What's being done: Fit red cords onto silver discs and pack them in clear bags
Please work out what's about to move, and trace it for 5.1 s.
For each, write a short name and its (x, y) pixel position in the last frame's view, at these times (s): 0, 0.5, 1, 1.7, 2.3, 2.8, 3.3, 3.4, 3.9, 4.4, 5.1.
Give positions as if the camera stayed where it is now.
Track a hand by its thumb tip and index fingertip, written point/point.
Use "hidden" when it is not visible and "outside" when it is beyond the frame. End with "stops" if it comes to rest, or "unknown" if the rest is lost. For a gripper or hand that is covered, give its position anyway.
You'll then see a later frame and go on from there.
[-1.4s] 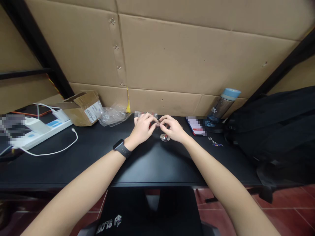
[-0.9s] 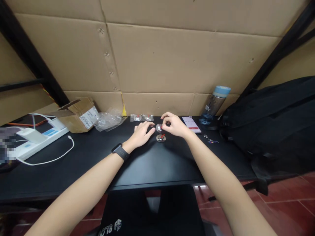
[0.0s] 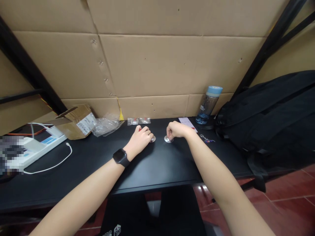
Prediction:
silver disc: (168, 139) (167, 139) (155, 126) (149, 129) (156, 123) (161, 119) (166, 124) (166, 127) (165, 138) (161, 139) (165, 138)
silver disc: (153, 138) (153, 139) (147, 127) (148, 129) (155, 123) (160, 119) (164, 125) (165, 128) (164, 139) (160, 140) (164, 139)
small clear plastic bag: hidden hidden hidden hidden (116, 125) (122, 117) (161, 136) (160, 135) (156, 134) stops
left hand: (152, 136)/(151, 140) (150, 136)/(151, 138) (146, 127)/(146, 129) (146, 129)/(146, 130) (114, 127)/(118, 123) (122, 119)/(124, 120) (159, 148)/(162, 141) (159, 148)/(162, 142) (158, 153)/(163, 145) stops
right hand: (171, 140)/(169, 139) (171, 137)/(169, 139) (158, 128)/(159, 129) (149, 128)/(147, 122) (154, 127)/(153, 118) (159, 123)/(159, 115) (166, 130)/(162, 122) (167, 133)/(163, 125) (167, 145)/(167, 140) (166, 143)/(161, 139) (170, 144)/(164, 141)

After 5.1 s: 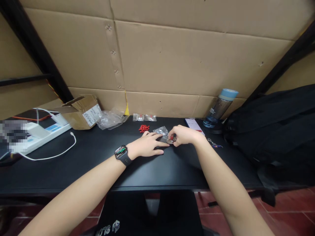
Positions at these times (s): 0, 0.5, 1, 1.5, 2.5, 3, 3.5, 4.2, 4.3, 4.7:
silver disc: (171, 138) (168, 138) (165, 135) (165, 133) (164, 132) (163, 134) (162, 135) (164, 135) (162, 134) (163, 120)
silver disc: (170, 139) (168, 139) (165, 136) (164, 133) (162, 133) (161, 134) (161, 136) (163, 136) (162, 134) (163, 121)
small clear plastic bag: (162, 134) (161, 133) (161, 135) (164, 135) (163, 128) (163, 132) (162, 135) (163, 134) (161, 133) (161, 120)
left hand: (163, 152)/(169, 146) (163, 154)/(169, 146) (163, 155)/(169, 147) (161, 150)/(166, 147) (157, 131)/(156, 133) (155, 133)/(159, 132) (157, 138)/(158, 136) (159, 136)/(158, 130) (157, 132)/(157, 129) (142, 127)/(143, 127)
right hand: (176, 145)/(170, 141) (172, 144)/(168, 141) (168, 139)/(166, 132) (166, 133)/(163, 127) (169, 132)/(169, 130) (170, 134)/(162, 131) (165, 137)/(162, 135) (163, 137)/(162, 133) (164, 136)/(162, 132) (166, 122)/(162, 120)

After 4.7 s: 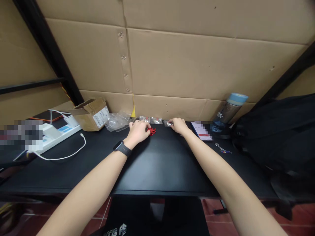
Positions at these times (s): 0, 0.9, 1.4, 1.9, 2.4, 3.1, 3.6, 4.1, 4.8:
silver disc: hidden (183, 133) (178, 131) (168, 132) (168, 132) (169, 133) (171, 142) (169, 143) (173, 149)
short red cord: hidden (154, 133) (166, 135) (167, 133) (168, 133) (170, 133) (174, 139) (172, 141) (175, 144)
left hand: (149, 130)/(150, 130) (152, 135)/(151, 137) (164, 136)/(162, 138) (166, 134)/(167, 134) (165, 133)/(166, 134) (167, 133)/(166, 133) (170, 143)/(171, 141) (169, 146)/(170, 142) (149, 135)/(150, 132)
right hand: (172, 125)/(168, 123) (183, 135)/(179, 131) (178, 135)/(176, 127) (169, 139)/(169, 128) (167, 140)/(169, 129) (172, 136)/(169, 136) (174, 138)/(173, 140) (174, 141)/(174, 142) (177, 143)/(176, 143)

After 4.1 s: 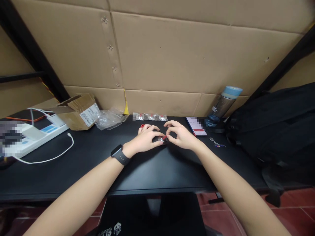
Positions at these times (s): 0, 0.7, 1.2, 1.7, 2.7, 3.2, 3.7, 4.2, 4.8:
silver disc: (163, 140) (167, 146) stops
silver disc: hidden hidden (178, 129) (178, 128) (162, 127) (161, 128) (161, 130) (162, 128) (161, 136)
short red cord: hidden hidden hidden (151, 127) (160, 128) (160, 128) (160, 130) (162, 129) (162, 135)
left hand: (163, 143)/(165, 138) (143, 132)/(144, 129) (144, 128)/(143, 131) (151, 128)/(151, 129) (159, 128)/(159, 129) (158, 129)/(158, 129) (158, 130)/(158, 130) (159, 130)/(159, 130) (163, 138)/(163, 137)
right hand: (168, 137)/(168, 138) (171, 139)/(171, 139) (180, 133)/(177, 127) (180, 131)/(178, 126) (163, 134)/(164, 123) (161, 137)/(162, 125) (160, 137)/(162, 126) (164, 130)/(163, 132) (164, 133)/(165, 136)

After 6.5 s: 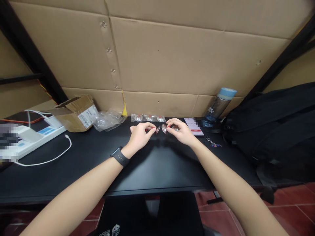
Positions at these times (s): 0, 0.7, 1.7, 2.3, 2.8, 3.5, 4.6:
silver disc: (164, 128) (158, 137) (160, 133) (171, 124) (175, 127) (176, 139) (163, 135)
silver disc: (158, 129) (157, 137) (159, 133) (169, 124) (173, 127) (174, 140) (162, 135)
small clear plastic bag: hidden hidden hidden (138, 117) (165, 136) (163, 137) (161, 138)
short red cord: (167, 127) hidden hidden (174, 125) (179, 126) (177, 139) hidden
short red cord: (156, 130) (155, 137) (156, 133) (166, 124) hidden hidden hidden
left hand: (155, 129)/(156, 131) (156, 135)/(155, 137) (129, 124)/(126, 124) (139, 119)/(142, 112) (162, 151)/(165, 145) (162, 155)/(169, 149) (159, 154)/(168, 151)
right hand: (168, 129)/(168, 129) (161, 138)/(158, 134) (160, 139)/(160, 131) (169, 130)/(170, 122) (176, 133)/(172, 125) (177, 147)/(175, 142) (164, 137)/(165, 132)

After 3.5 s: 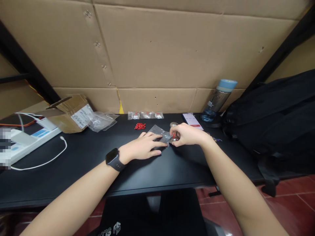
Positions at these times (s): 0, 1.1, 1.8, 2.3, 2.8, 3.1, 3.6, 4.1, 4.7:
silver disc: (174, 136) (161, 132) (158, 130) (159, 132) (159, 133) (158, 134) (158, 132) (158, 127) (161, 117)
silver disc: (173, 136) (160, 132) (157, 131) (159, 132) (159, 133) (158, 135) (158, 132) (158, 128) (161, 118)
small clear plastic bag: (160, 134) (159, 135) (159, 136) (158, 130) (158, 132) (158, 133) (158, 132) (158, 128) (159, 118)
short red cord: (175, 136) hidden (158, 130) (161, 131) (160, 133) (159, 133) (160, 130) (160, 127) (163, 116)
left hand: (161, 153)/(168, 146) (158, 152)/(166, 148) (149, 137)/(153, 133) (151, 132)/(151, 134) (153, 132)/(149, 138) (153, 134)/(155, 132) (155, 133)/(158, 131) (154, 127)/(155, 127) (154, 136)/(155, 134)
right hand: (175, 143)/(174, 139) (162, 134)/(163, 128) (169, 135)/(165, 132) (166, 132)/(166, 133) (167, 135)/(163, 125) (164, 138)/(159, 133) (162, 130)/(157, 131) (160, 128)/(159, 126) (163, 117)/(165, 116)

